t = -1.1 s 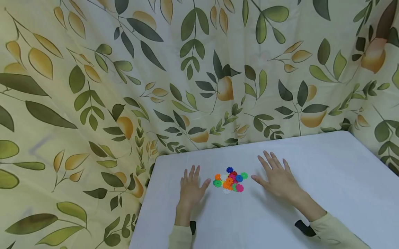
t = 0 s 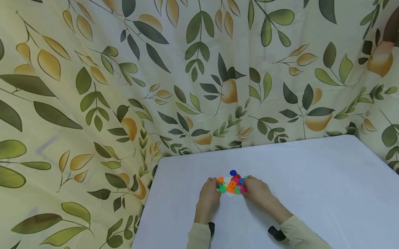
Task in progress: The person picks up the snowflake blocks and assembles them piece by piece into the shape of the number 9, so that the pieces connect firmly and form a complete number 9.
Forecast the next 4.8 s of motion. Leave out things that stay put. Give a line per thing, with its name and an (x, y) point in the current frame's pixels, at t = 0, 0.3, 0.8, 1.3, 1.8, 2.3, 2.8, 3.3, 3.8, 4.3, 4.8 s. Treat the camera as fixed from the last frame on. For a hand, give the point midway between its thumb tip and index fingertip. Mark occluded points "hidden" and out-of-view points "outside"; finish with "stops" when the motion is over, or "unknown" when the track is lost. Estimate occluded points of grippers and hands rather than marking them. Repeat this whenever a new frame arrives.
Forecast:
green snowflake block: (222, 189) (224, 189) (224, 188) (223, 185) (228, 179) (230, 178) (232, 179) (231, 184) stops
pink snowflake block: (244, 190) (243, 189) (242, 187) (240, 183) (235, 178) (236, 176) (236, 176) (235, 178) stops
left hand: (226, 189) (229, 188) (231, 188) (229, 185) (234, 176) (237, 176) (238, 177) (237, 180) stops
right hand: (252, 192) (251, 193) (249, 187) (247, 184) (245, 178) (245, 176) (245, 176) (243, 179) (241, 181) (240, 182) (245, 188)

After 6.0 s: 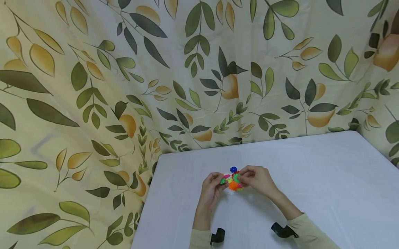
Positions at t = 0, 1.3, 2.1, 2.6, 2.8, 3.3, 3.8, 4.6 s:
green snowflake block: (223, 181) (226, 184) (220, 182) (220, 186) (220, 186) (218, 186) (220, 188) (221, 190)
green snowflake block: (236, 178) (235, 176) (233, 177) (224, 175) (224, 174) (222, 175) (225, 177) (227, 178)
light blue snowflake block: (243, 179) (243, 179) (243, 179) (243, 179) (242, 179) (243, 179) (234, 174) (232, 175)
left hand: (229, 174) (234, 177) (238, 178) (231, 175) (231, 174) (230, 174) (231, 176) (232, 178)

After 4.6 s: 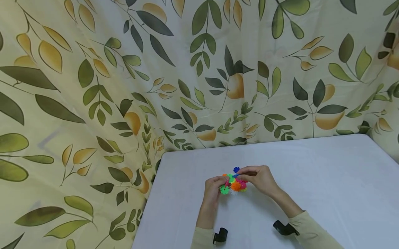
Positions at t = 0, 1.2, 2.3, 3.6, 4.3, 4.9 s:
green snowflake block: (224, 190) (228, 194) (226, 194) (226, 196) stops
green snowflake block: hidden (252, 176) (249, 176) (239, 175) (238, 177) (236, 179)
left hand: (235, 178) (236, 179) (239, 178) (242, 180) stops
right hand: (245, 175) (257, 176) (257, 175) (249, 173) (248, 175) (246, 177)

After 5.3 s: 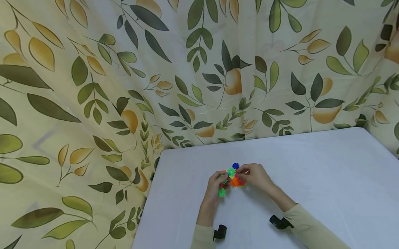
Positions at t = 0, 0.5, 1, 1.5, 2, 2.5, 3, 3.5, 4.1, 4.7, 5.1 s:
green snowflake block: (222, 193) (225, 195) (223, 198) (225, 197) (226, 198) (226, 197) (227, 199) (229, 200) stops
pink snowflake block: (242, 182) (242, 182) (242, 182) (242, 182) (242, 182) (242, 182) (242, 182) (242, 182) (242, 182) (239, 171) (238, 172)
right hand: (244, 174) (243, 183) (244, 176) (244, 174) (244, 174) (244, 174) (244, 174) (246, 179) (250, 181) (249, 170) (248, 169)

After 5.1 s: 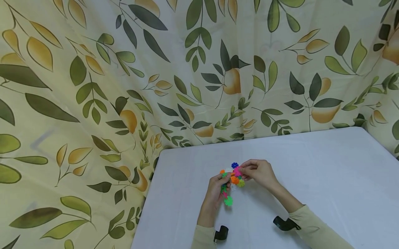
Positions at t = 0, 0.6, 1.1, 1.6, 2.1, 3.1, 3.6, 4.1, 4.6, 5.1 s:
green snowflake block: (228, 201) (229, 202) (229, 202) (237, 205) (237, 203) (239, 204) (238, 206) (238, 209) (241, 207) (243, 207)
pink snowflake block: (225, 196) (226, 196) (226, 196) (232, 200) (231, 199) (233, 201) (233, 202) (232, 205) (235, 204) (237, 204)
green snowflake block: (224, 190) (225, 189) (225, 190) (228, 194) (225, 194) (227, 197) (227, 199) (228, 201) stops
green snowflake block: (224, 175) (225, 176) (225, 177) (224, 180) (224, 182) (224, 185) (224, 187) (225, 189) stops
orange snowflake block: (230, 174) (230, 174) (230, 175) hidden hidden hidden hidden (226, 183) stops
pink snowflake block: (237, 172) (237, 172) (236, 173) (234, 174) (228, 172) (228, 174) (228, 176) stops
red snowflake block: hidden hidden hidden hidden (242, 170) (235, 171) (234, 173) stops
right hand: (247, 169) (247, 170) (245, 172) (244, 171) (249, 172) (244, 171) (242, 174) (242, 175) (246, 176) (247, 184)

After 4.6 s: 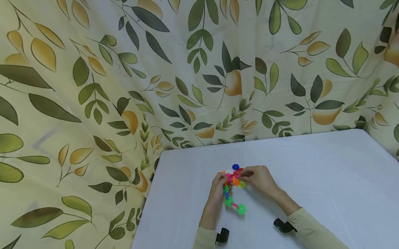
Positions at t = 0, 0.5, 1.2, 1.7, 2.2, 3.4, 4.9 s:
green snowflake block: (226, 190) (226, 192) (226, 192) (226, 192) (227, 192) (226, 193) (221, 197)
pink snowflake block: (229, 178) (227, 179) hidden hidden hidden (224, 179) (222, 187)
red snowflake block: (235, 175) (232, 175) hidden hidden hidden hidden (225, 183)
yellow snowflake block: (242, 184) (242, 184) (241, 184) (241, 180) (239, 172) (236, 174) (229, 175)
right hand: (247, 177) (248, 185) (246, 185) (249, 178) (248, 171) (245, 172) (241, 175)

